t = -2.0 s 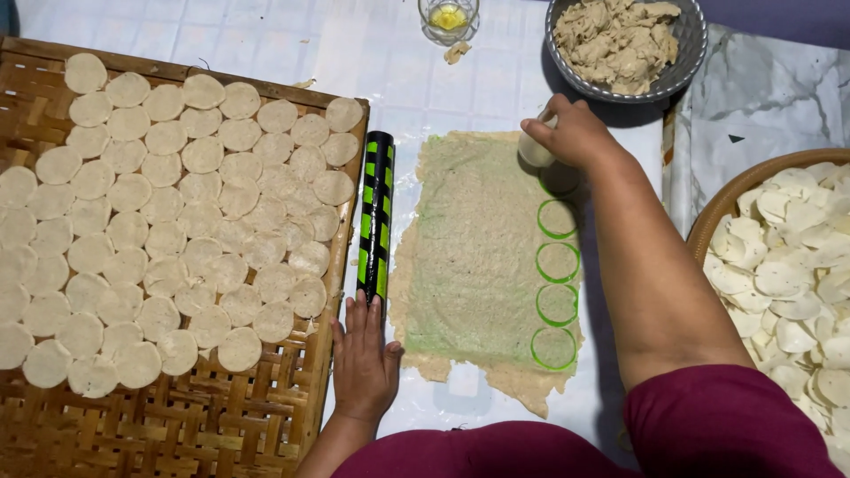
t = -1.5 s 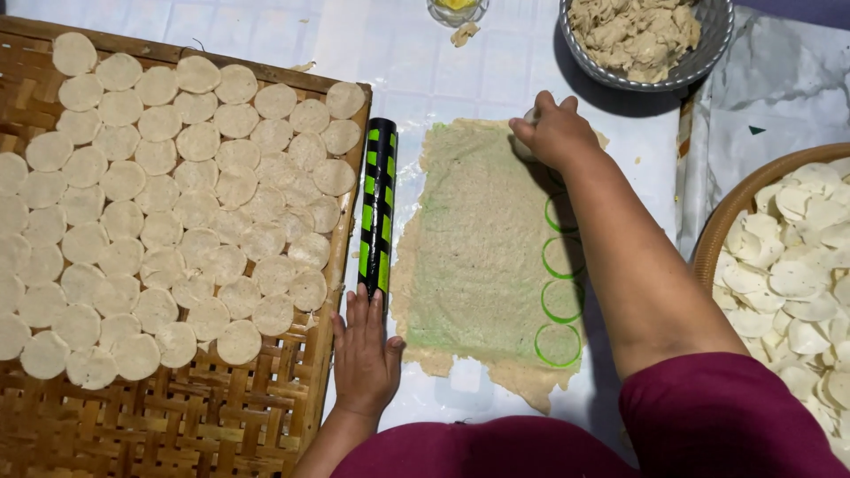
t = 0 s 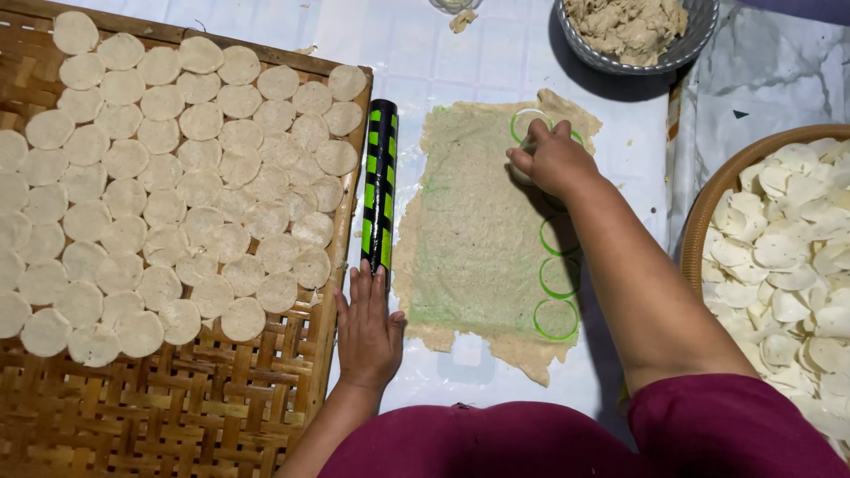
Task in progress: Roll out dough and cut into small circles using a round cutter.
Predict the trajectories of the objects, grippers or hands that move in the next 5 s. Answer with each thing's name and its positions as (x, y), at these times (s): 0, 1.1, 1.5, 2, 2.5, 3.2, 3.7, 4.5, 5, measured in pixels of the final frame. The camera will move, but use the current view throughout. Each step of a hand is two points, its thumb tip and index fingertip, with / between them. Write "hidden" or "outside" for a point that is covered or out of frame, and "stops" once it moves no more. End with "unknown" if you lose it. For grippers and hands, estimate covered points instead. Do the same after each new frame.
clear round cutter: (526, 162) (526, 206) (519, 201) (520, 200) (525, 243) (515, 241) (526, 260) (517, 280) (514, 279)
right hand: (509, 151)/(533, 142) (519, 188)/(537, 184) (502, 190)/(529, 186) (507, 187)/(531, 182) (523, 222)/(538, 217) (501, 228)/(524, 222) (523, 248)/(538, 233) (500, 272)/(523, 263) (501, 272)/(520, 256)

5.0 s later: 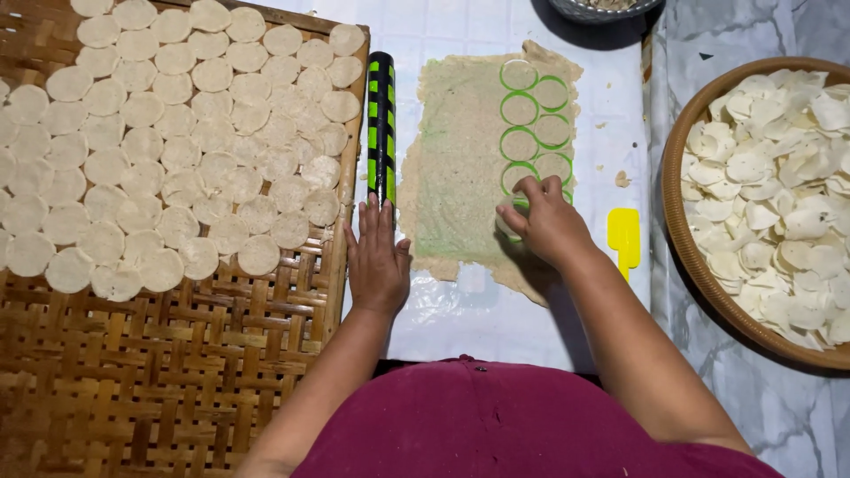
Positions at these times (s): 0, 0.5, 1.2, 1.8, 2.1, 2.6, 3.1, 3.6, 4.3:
clear round cutter: (514, 216) (484, 234) (476, 238) (489, 201) (483, 200) (482, 199) (499, 153) (484, 159) (484, 160)
right hand: (502, 208)/(519, 195) (474, 239)/(484, 214) (456, 237)/(475, 223) (476, 194)/(489, 175) (466, 197)/(482, 182) (464, 199)/(481, 184) (487, 136)/(497, 125) (469, 158)/(482, 143) (468, 162)/(483, 147)

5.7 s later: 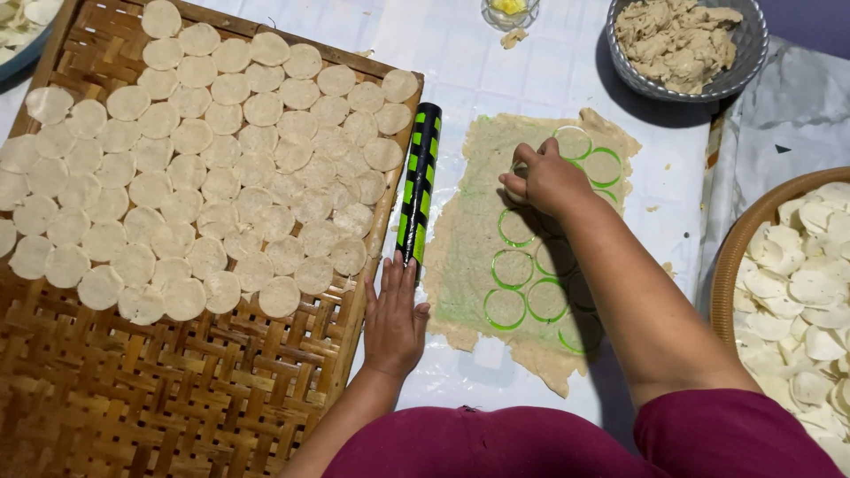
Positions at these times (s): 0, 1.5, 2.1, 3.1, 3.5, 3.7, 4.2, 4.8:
clear round cutter: (519, 182) (534, 138) (499, 153) (500, 160) (490, 188) (488, 184) (485, 188) (482, 232)
right hand: (504, 179)/(520, 168) (519, 131)/(534, 122) (483, 146)/(496, 136) (487, 142)/(501, 134) (474, 186)/(487, 175) (466, 178)/(488, 170) (467, 184)/(485, 175) (467, 228)/(480, 213)

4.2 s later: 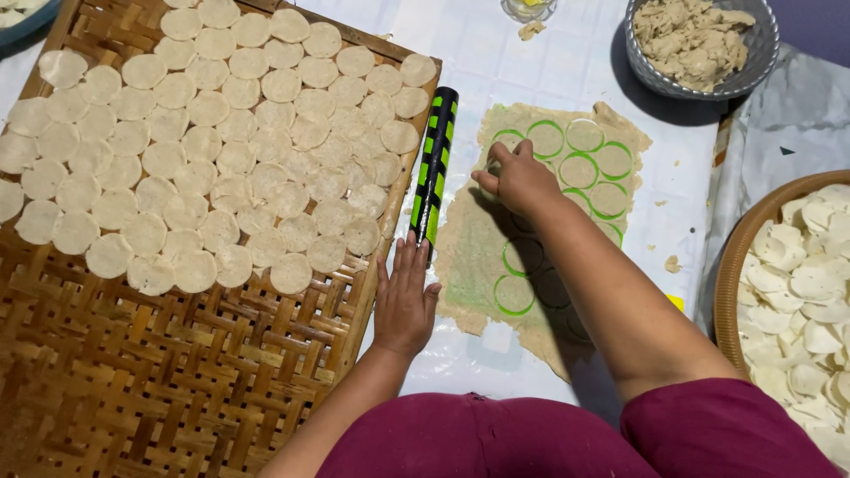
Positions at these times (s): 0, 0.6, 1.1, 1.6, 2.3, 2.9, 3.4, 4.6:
clear round cutter: (493, 178) (488, 222) (486, 215) (488, 240) (471, 258) (506, 257) (682, 237) (694, 249)
yellow plastic spatula: (676, 304) (676, 304) (676, 304) (676, 304) (676, 304) (676, 304) (676, 304) (613, 379)
right hand: (475, 173)/(493, 165) (474, 216)/(487, 202) (467, 207)/(488, 197) (480, 229)/(491, 211) (459, 255)/(473, 241) (497, 243)/(508, 228) (649, 235)/(706, 209) (610, 402)/(608, 416)

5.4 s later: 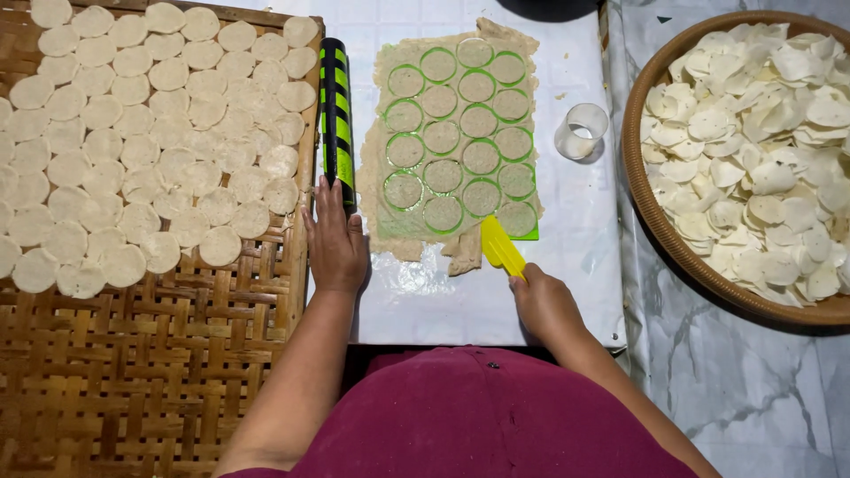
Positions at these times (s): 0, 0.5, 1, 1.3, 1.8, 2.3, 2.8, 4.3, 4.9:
yellow plastic spatula: (503, 251) (502, 238) (473, 261) (439, 251) (428, 252) (396, 203) (365, 181) (376, 136) (390, 153)
excess dough trimmings: (465, 250) (464, 243) (439, 261) (410, 254) (402, 257) (370, 202) (366, 196) (372, 149) (376, 135)
right hand: (516, 282)/(523, 282) (516, 267)/(526, 264) (492, 289)/(500, 285) (455, 273)/(464, 271) (447, 274)/(456, 274) (423, 233)/(425, 242) (419, 214)/(401, 194) (437, 153)/(419, 147) (433, 164)/(422, 161)

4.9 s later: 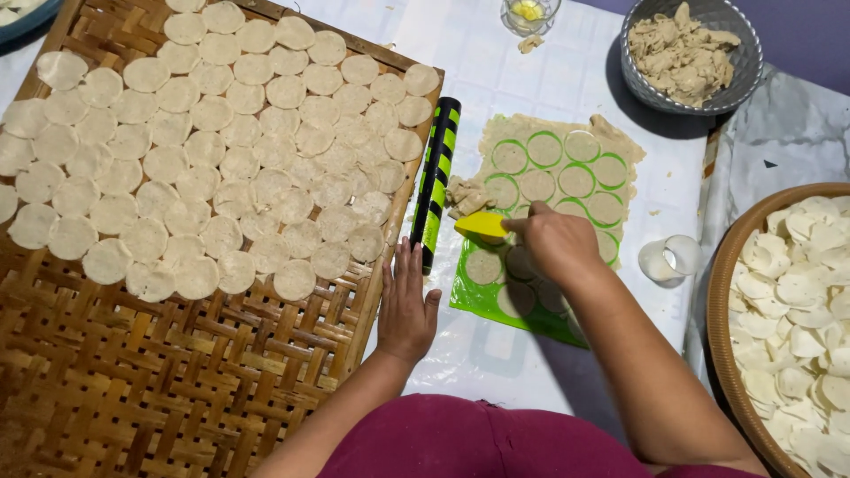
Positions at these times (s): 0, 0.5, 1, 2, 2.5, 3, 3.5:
yellow plastic spatula: (486, 227) (512, 165) (496, 153) (536, 118) (515, 126) (527, 122) (604, 111)
excess dough trimmings: (466, 195) (472, 159) (465, 143) (502, 98) (499, 93) (546, 104) (588, 106)
right hand: (517, 238)/(504, 230) (550, 184)/(532, 175) (529, 171)/(517, 162) (557, 148)/(552, 131) (534, 156)/(527, 138) (545, 160)/(541, 137) (616, 149)/(614, 131)

